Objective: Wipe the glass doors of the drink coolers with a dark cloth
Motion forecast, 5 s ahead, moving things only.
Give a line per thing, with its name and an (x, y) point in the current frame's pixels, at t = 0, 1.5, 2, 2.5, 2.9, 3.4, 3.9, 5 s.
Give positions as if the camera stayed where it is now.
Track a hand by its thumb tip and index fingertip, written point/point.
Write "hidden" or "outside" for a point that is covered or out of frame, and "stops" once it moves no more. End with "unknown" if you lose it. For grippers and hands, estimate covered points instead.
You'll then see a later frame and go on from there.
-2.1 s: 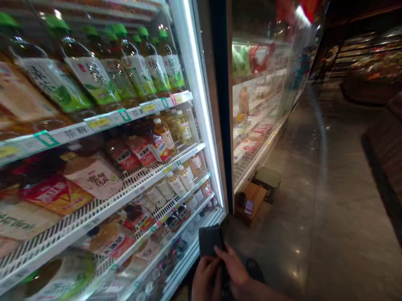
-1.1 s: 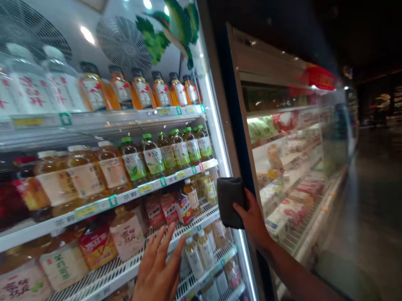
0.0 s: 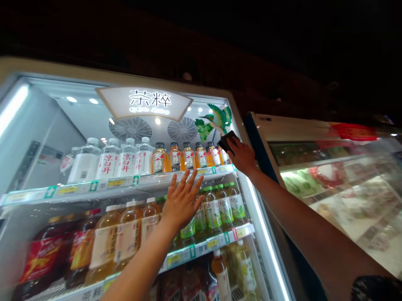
dark folded cloth: (229, 141) (225, 159) (215, 154) (203, 158) (186, 169) (175, 171) (168, 176) (146, 162)
left hand: (205, 197)/(204, 177) (196, 207)/(199, 187) (170, 222)/(178, 199) (156, 224)/(165, 201) (158, 227)/(165, 203) (131, 247)/(144, 218) (114, 247)/(122, 221) (114, 250)/(124, 221)
right hand: (229, 153)/(228, 140) (225, 168)/(217, 157) (219, 161)/(208, 152) (204, 165)/(196, 154) (189, 177)/(178, 169) (176, 180)/(165, 172) (171, 185)/(159, 174) (147, 175)/(138, 162)

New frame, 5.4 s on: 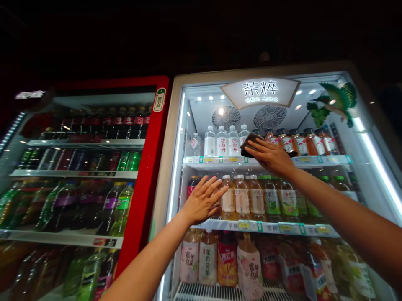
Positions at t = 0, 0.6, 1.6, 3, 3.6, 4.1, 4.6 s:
dark folded cloth: (252, 146) (239, 137) (210, 139) (167, 156) (177, 175) (201, 165) (225, 156)
left hand: (220, 205)/(229, 188) (202, 204)/(209, 188) (191, 207)/(199, 192) (173, 219)/(175, 199) (170, 226)/(169, 205) (187, 220)/(186, 200) (215, 211)/(215, 189)
right hand: (253, 155)/(241, 148) (238, 147)/(235, 134) (209, 150)/(204, 138) (170, 166)/(159, 161) (182, 185)/(169, 176) (205, 178)/(192, 163) (228, 170)/(219, 155)

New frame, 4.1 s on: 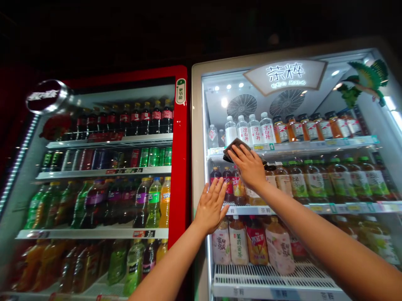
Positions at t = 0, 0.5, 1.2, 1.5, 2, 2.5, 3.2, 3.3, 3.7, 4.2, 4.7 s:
dark folded cloth: (236, 150) (257, 140) (298, 137) (300, 125) (328, 121) (346, 121) (342, 134) (347, 124) (360, 120) (396, 109) outside
left hand: (228, 204)/(228, 184) (254, 193)/(254, 173) (281, 186)/(279, 167) (299, 182)/(299, 163) (321, 181)/(320, 160) (320, 178)/(325, 156) (322, 176)/(325, 154) (324, 176)/(328, 155) (356, 176)/(366, 156) (389, 168)/(398, 146) (392, 168)/outside
right hand: (240, 164)/(227, 150) (262, 154)/(251, 140) (297, 151)/(289, 136) (303, 141)/(292, 129) (325, 135)/(319, 120) (344, 136)/(337, 119) (349, 149)/(334, 130) (355, 141)/(340, 125) (367, 136)/(353, 120) (399, 124)/(386, 109) outside

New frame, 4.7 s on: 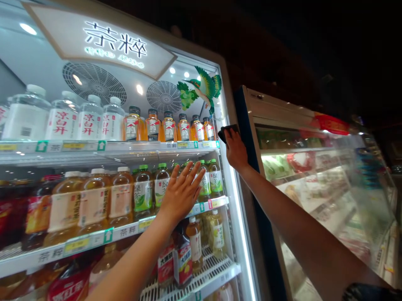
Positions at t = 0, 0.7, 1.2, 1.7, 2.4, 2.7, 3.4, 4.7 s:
dark folded cloth: (228, 134) (235, 162) (230, 163) (226, 151) (193, 165) (188, 157) (155, 179) (64, 167)
left hand: (201, 187)/(208, 170) (201, 188)/(209, 170) (201, 188)/(207, 171) (199, 189)/(200, 167) (167, 212)/(169, 186) (143, 219)/(147, 192) (130, 226)/(136, 196) (33, 252)/(35, 216)
right hand: (228, 146)/(225, 132) (234, 171)/(232, 157) (229, 171)/(222, 162) (223, 161)/(220, 149) (194, 180)/(185, 165) (186, 168)/(182, 155) (157, 192)/(144, 179) (67, 186)/(49, 165)

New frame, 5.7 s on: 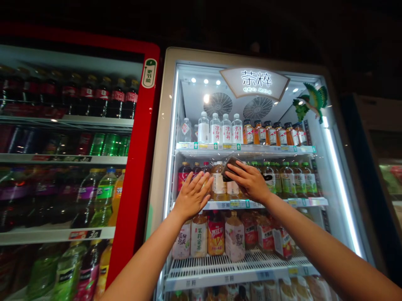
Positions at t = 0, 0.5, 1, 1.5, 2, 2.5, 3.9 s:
dark folded cloth: (233, 170) (223, 164) (208, 157) (191, 150) (175, 151) (164, 166) (206, 159)
left hand: (209, 196)/(215, 180) (206, 199)/(212, 183) (186, 204)/(191, 186) (184, 205)/(189, 188) (182, 209)/(187, 191) (168, 230)/(168, 209) (183, 221)/(187, 201)
right hand: (238, 179)/(225, 172) (226, 173)/(212, 170) (210, 167)/(196, 162) (193, 160)/(180, 152) (179, 159)/(165, 153) (168, 173)/(154, 171) (210, 175)/(198, 160)

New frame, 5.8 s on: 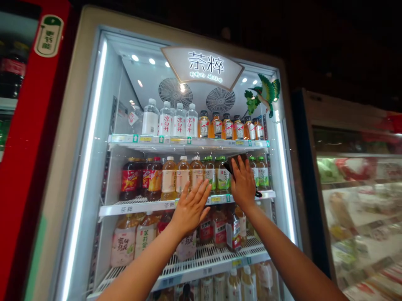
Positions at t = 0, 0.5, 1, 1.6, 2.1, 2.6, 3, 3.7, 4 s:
dark folded cloth: (236, 164) (257, 172) (263, 172) (277, 160) (293, 166) (291, 169) (287, 166) (260, 179) (252, 171)
left hand: (211, 207)/(213, 186) (229, 204)/(231, 183) (249, 203)/(252, 184) (266, 208)/(269, 189) (274, 213)/(277, 194) (268, 217)/(273, 199) (260, 216)/(264, 198) (246, 210)/(247, 190) (247, 208)/(248, 187)
right hand: (234, 177)/(231, 157) (253, 182)/(254, 165) (264, 182)/(260, 165) (278, 171)/(274, 156) (295, 175)/(292, 161) (289, 181)/(289, 165) (285, 178)/(283, 161) (262, 189)/(252, 179) (255, 174)/(249, 165)

